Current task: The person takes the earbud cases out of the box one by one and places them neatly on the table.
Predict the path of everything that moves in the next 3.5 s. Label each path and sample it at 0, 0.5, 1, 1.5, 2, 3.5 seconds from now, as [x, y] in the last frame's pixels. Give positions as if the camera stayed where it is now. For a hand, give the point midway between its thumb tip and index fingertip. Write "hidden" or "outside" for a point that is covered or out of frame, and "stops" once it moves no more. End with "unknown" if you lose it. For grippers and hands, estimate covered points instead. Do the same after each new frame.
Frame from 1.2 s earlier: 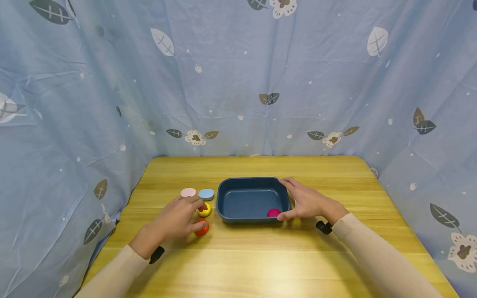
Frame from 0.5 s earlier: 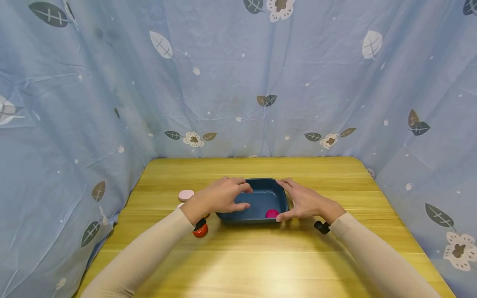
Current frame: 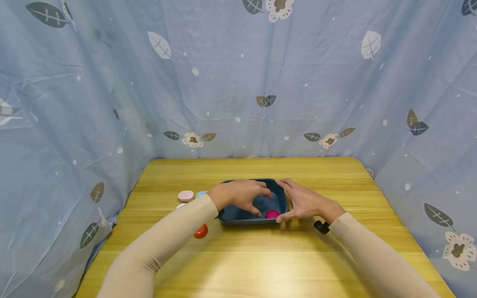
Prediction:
magenta round earbud case: [272, 215] [272, 215] [272, 215] [269, 210] [251, 201] [196, 243]
left hand: [264, 209] [271, 215] [271, 216] [267, 211] [248, 203] [193, 245]

